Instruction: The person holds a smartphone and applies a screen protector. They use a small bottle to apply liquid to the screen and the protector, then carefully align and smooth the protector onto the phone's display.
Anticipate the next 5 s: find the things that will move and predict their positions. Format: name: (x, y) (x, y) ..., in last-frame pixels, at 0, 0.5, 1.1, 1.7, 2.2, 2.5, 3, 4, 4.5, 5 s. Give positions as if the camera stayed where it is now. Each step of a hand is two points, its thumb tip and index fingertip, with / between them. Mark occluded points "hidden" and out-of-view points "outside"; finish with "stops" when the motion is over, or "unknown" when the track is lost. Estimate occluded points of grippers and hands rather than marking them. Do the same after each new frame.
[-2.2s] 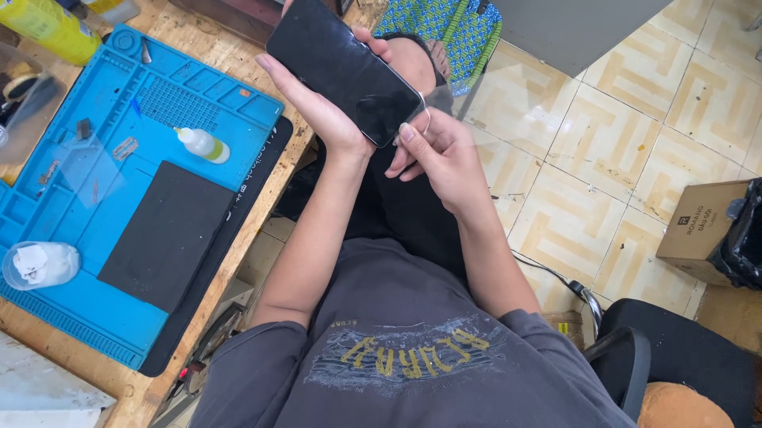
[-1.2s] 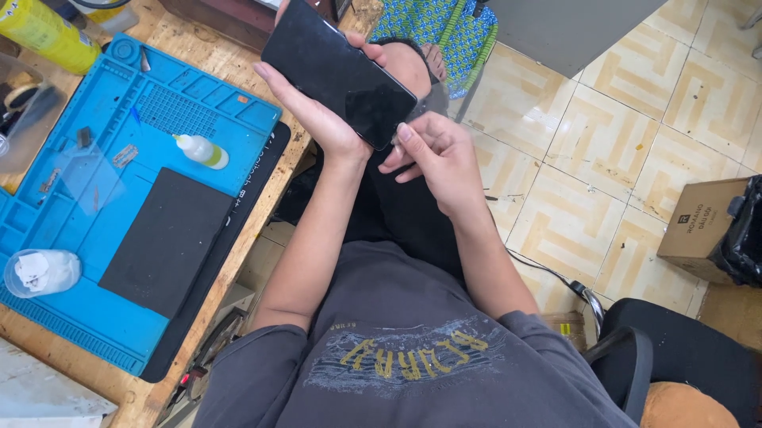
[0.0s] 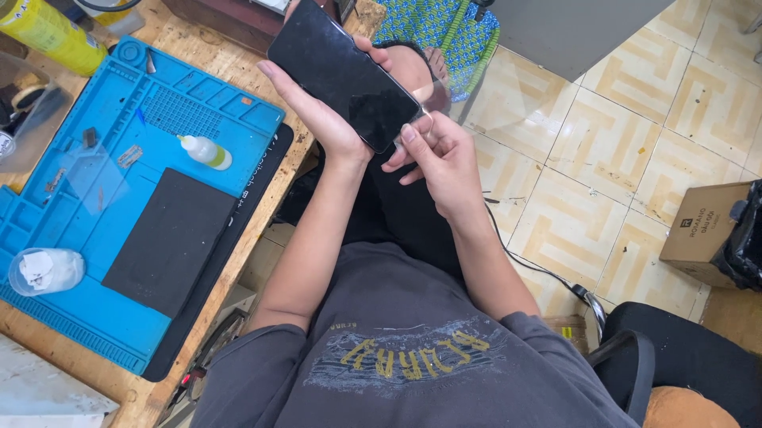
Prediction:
clear plastic film sheet: (464, 97) (462, 100) (460, 101) (460, 105) (460, 107) (460, 121) (459, 119) (459, 134) (463, 115) (463, 107)
right hand: (404, 129)/(402, 139) (401, 131)/(401, 142) (399, 132)/(399, 143) (397, 135)/(401, 145) (396, 133)/(400, 143) (409, 130)/(399, 139) (401, 135)/(402, 143) (397, 141)/(398, 150) (425, 118)/(419, 121) (416, 116)/(413, 122)

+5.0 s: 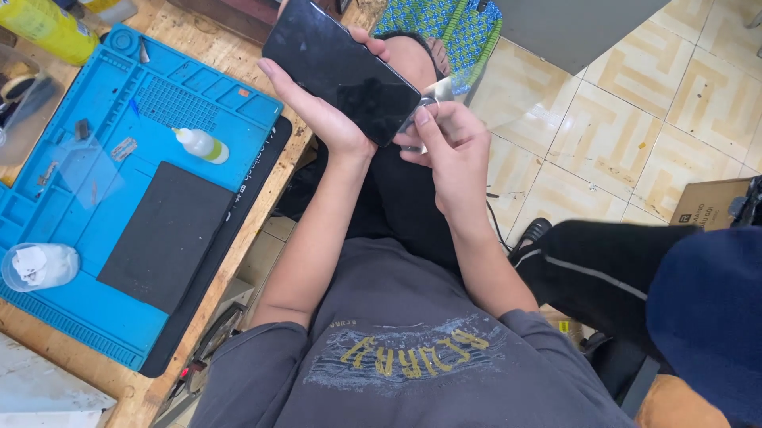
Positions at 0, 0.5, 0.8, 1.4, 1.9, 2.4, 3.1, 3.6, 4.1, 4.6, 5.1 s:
black smartphone: (341, 70) (340, 70) (338, 69) (323, 67) (322, 71) (337, 71) (344, 74) (342, 76) (335, 79) (326, 78) (333, 77)
clear plastic film sheet: (469, 101) (468, 100) (468, 103) (419, 106) (417, 104) (439, 92) (451, 81) (448, 78) (437, 76) (431, 82) (439, 82)
small dropper bottle with yellow label: (202, 145) (202, 145) (202, 145) (202, 145) (202, 145) (198, 168) (455, 156) (449, 155) (242, 196) (188, 156) (209, 157)
left hand: (265, 64)/(351, 38) (265, 62)/(349, 37) (263, 62)/(351, 39) (248, 62)/(333, 32) (248, 59)/(319, 30) (261, 67)/(327, 32) (268, 81)/(333, 31) (265, 79)/(338, 33) (259, 73)/(330, 42) (256, 80)/(319, 38) (259, 80)/(315, 36)
right hand: (420, 110)/(417, 116) (417, 109)/(415, 120) (416, 110)/(419, 126) (471, 140)/(475, 128) (193, 189)/(197, 124) (192, 190)/(208, 164) (441, 157)/(452, 127) (433, 154)/(445, 128) (237, 218)/(231, 184) (200, 180)/(199, 158) (442, 154)/(416, 169)

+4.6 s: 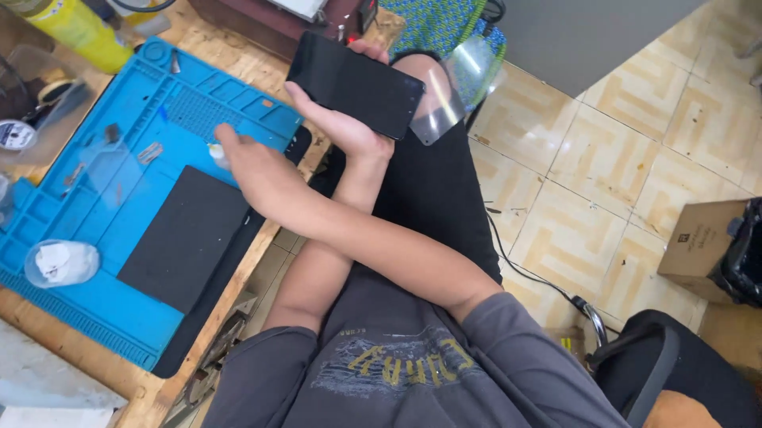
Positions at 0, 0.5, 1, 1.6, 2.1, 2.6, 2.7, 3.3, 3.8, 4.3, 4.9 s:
black smartphone: (355, 84) (362, 83) (371, 85) (367, 82) (366, 84) (367, 85) (365, 86) (366, 91) stops
clear plastic film sheet: (452, 89) (460, 90) (482, 76) (480, 89) (481, 100) (482, 101) (486, 101) (494, 104) (488, 115) (496, 106) (492, 124)
small dropper bottle with yellow label: (220, 155) (240, 156) stops
left hand: (291, 85)/(351, 47) (295, 84)/(348, 46) (301, 84)/(332, 20) (302, 73)/(341, 15) (300, 76)/(341, 19) (300, 77)/(339, 21) (298, 78)/(337, 22) (302, 91)/(331, 29) stops
right hand: (229, 178)/(230, 157) (463, 155)/(437, 169) (447, 108)/(446, 116) (430, 117)/(430, 135) (429, 125)/(430, 141) (428, 126)/(427, 141) (431, 123)/(425, 137) (437, 131)/(432, 143) (432, 137)/(429, 146) (445, 123)/(440, 132) (438, 129)/(438, 137)

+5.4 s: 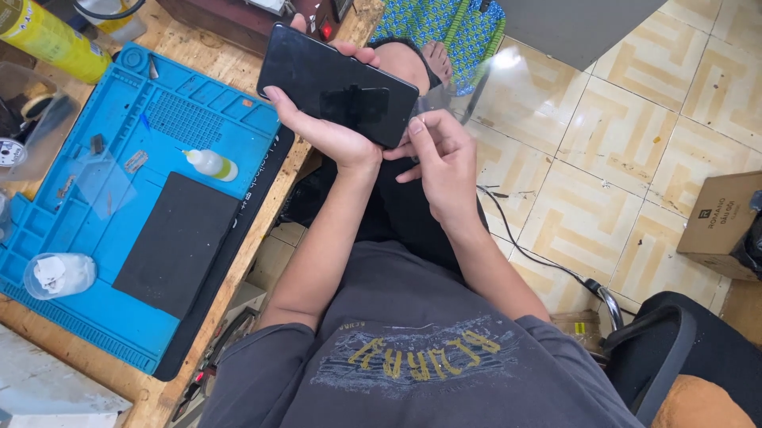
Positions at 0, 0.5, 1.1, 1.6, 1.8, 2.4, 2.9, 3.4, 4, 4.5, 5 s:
clear plastic film sheet: (467, 101) (466, 121) (465, 118) (467, 121) (466, 121) (465, 120) (466, 119) (466, 121) (464, 126) stops
right hand: (413, 120)/(407, 135) (409, 128)/(407, 136) (405, 127)/(406, 136) (406, 126)/(406, 136) (405, 130)/(408, 139) (403, 128)/(401, 136) (406, 126)/(402, 136) (404, 127)/(402, 138) (403, 131)/(401, 142) stops

